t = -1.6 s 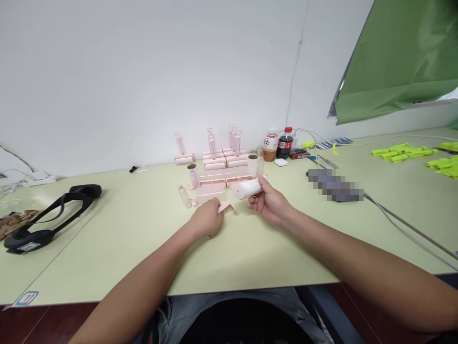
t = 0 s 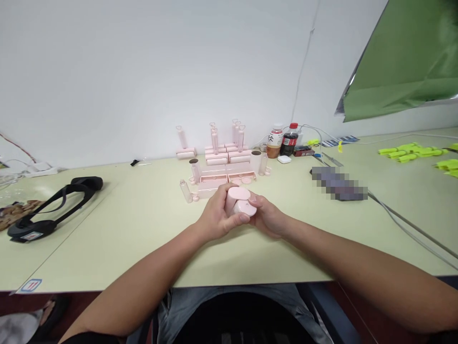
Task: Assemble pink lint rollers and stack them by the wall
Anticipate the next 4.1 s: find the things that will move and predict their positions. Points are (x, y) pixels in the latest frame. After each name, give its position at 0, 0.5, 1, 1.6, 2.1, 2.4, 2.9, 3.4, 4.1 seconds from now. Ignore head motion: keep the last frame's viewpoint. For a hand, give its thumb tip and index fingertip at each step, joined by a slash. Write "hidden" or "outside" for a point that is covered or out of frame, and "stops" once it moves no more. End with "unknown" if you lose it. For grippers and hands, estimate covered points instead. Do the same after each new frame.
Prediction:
white adhesive roll: (239, 198) (245, 208) (244, 210) (244, 210) (244, 200) (241, 203) (240, 201) (240, 200) (253, 179)
pink roller frame: (242, 207) (231, 209) (230, 215) (232, 214) (232, 201) (227, 205) (225, 202) (225, 201) (244, 184)
left hand: (261, 214)/(252, 189) (257, 224)/(249, 208) (258, 225)/(250, 221) (261, 222)/(251, 219) (250, 203)/(246, 201) (254, 210)/(247, 195) (249, 205)/(244, 202) (248, 204)/(243, 204) (207, 191)/(200, 183)
right hand: (259, 198)/(245, 196) (249, 215)/(248, 206) (249, 220)/(249, 210) (250, 212)/(252, 211) (253, 196)/(256, 198) (255, 196)/(258, 200) (256, 194)/(260, 200) (255, 200)/(260, 200) (261, 187)/(261, 183)

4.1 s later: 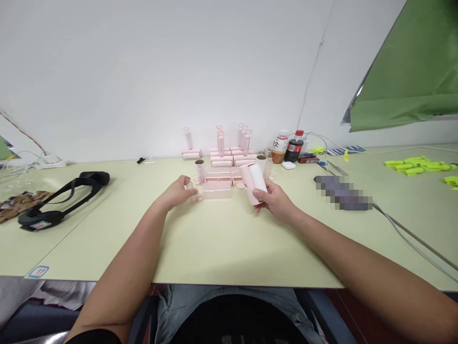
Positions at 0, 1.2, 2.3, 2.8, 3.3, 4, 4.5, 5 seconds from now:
white adhesive roll: (258, 182) (252, 195) (254, 203) (268, 198) (272, 198) (273, 198) (272, 200) (267, 202)
pink roller frame: (248, 185) (243, 199) (242, 206) (255, 197) (259, 197) (261, 198) (259, 199) (255, 202)
clear pink roller handle: (192, 189) (229, 203) (225, 207) (226, 193) (229, 195) (234, 196) (234, 200) (233, 202)
left hand: (212, 191)/(205, 182) (249, 205)/(244, 205) (229, 187)/(237, 193) (214, 187)/(211, 189) (220, 185)/(214, 194) (236, 198)/(235, 198) (239, 206)/(231, 204) (234, 204)/(228, 204)
right hand: (265, 189)/(265, 186) (261, 204)/(256, 197) (267, 219)/(248, 205) (285, 194)/(264, 188) (290, 192)/(266, 191) (290, 193)/(268, 191) (285, 194)/(265, 193) (280, 197)/(261, 196)

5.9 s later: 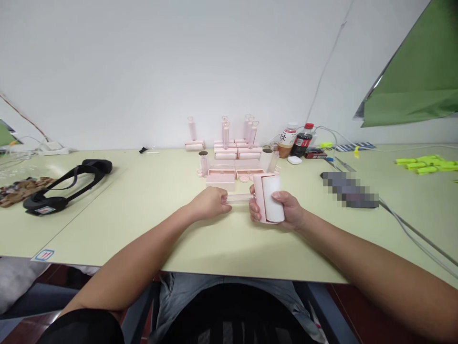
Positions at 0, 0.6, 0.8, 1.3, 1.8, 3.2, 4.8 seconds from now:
white adhesive roll: (273, 199) (271, 185) (276, 177) (260, 165) (239, 182) (238, 181) hidden
pink roller frame: (259, 199) (256, 189) (266, 189) (259, 177) (244, 192) (244, 188) (196, 143)
clear pink roller handle: (238, 200) (237, 190) (246, 197) (263, 206) (262, 213) (260, 215) (191, 128)
translucent pink roller cover: (220, 184) (220, 184) (220, 184) (222, 184) (216, 180) (237, 179) (195, 148)
left hand: (242, 208)/(234, 206) (248, 198)/(238, 200) (262, 210)/(252, 215) (231, 188)/(231, 177) (231, 181)/(227, 175) (246, 187)/(246, 172) (201, 127)/(201, 127)
right hand: (286, 196)/(267, 192) (293, 175)/(263, 183) (275, 198)/(259, 186) (268, 189)/(272, 194) (259, 204)/(271, 203) (256, 198)/(266, 204) (258, 200)/(257, 207)

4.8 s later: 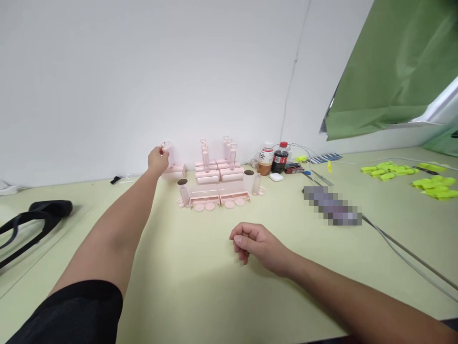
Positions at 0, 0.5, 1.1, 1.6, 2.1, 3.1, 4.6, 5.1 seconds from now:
white adhesive roll: (183, 191) (183, 191) (183, 191) (183, 190) (183, 167) (247, 219) (239, 233) (241, 232)
round pink end cap: (200, 207) (200, 207) (200, 207) (200, 207) (200, 207) (200, 219) (226, 215) (230, 214)
round pink end cap: (210, 206) (210, 206) (210, 206) (210, 206) (210, 206) (211, 222) hidden hidden
right hand: (246, 237)/(247, 242) (245, 244)/(247, 249) (244, 248)/(246, 252) (240, 249)/(243, 251) (242, 236)/(243, 237) (250, 221)/(254, 217) (246, 242)/(241, 226) (246, 241)/(243, 226)

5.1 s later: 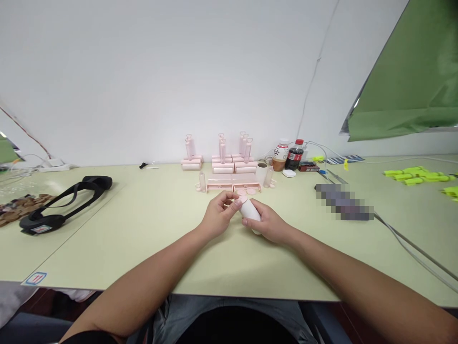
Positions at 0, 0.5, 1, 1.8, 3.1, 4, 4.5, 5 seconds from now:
white adhesive roll: (251, 213) (251, 212) (253, 216) (255, 214) (252, 197) (251, 199) (252, 196) (259, 191)
round pink end cap: (242, 200) (244, 196) (248, 199) (252, 196) hidden hidden hidden hidden
round pink end cap: hidden hidden hidden (217, 205) (235, 200) (235, 201) (237, 196) (246, 189)
left hand: (255, 200)/(254, 200) (244, 199)/(245, 181) (239, 195)/(245, 188) (232, 209)/(231, 207) (253, 206)/(248, 197) (255, 208)/(249, 193) (255, 207)/(247, 185) (259, 213)/(258, 189)
right hand: (255, 220)/(253, 210) (255, 216)/(256, 208) (258, 212)/(259, 208) (261, 203)/(261, 208) (273, 191)/(274, 191) (271, 192)/(272, 193) (274, 189)/(272, 190) (281, 185)/(277, 186)

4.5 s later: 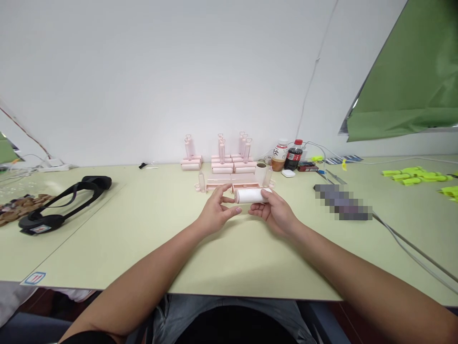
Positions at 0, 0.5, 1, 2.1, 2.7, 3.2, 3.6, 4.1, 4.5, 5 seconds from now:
white adhesive roll: (251, 196) (259, 191) (257, 192) (246, 209) (243, 221) (242, 225) (246, 221) (249, 214) (250, 223) (249, 228)
pink roller frame: (218, 187) (218, 187) (219, 188) (227, 222) (233, 230) (233, 234) (236, 213) (242, 211) (241, 217) (241, 222)
round pink end cap: (236, 196) (246, 188) (242, 191) (239, 220) (240, 239) hidden hidden hidden hidden hidden
left hand: (255, 207)/(246, 185) (258, 213)/(257, 189) (225, 195)/(224, 186) (239, 202)/(240, 201) (240, 208)/(246, 208) (244, 209)/(248, 212) (245, 203)/(254, 201) (251, 207)/(263, 197) (263, 222)/(268, 202) (261, 221)/(262, 208)
right hand: (273, 189)/(271, 189) (280, 185)/(277, 186) (279, 185)/(276, 186) (263, 194)/(262, 197) (255, 203)/(252, 206) (254, 205)/(252, 208) (261, 196)/(253, 202) (265, 198)/(252, 208) (266, 202)/(254, 221) (260, 208)/(253, 226)

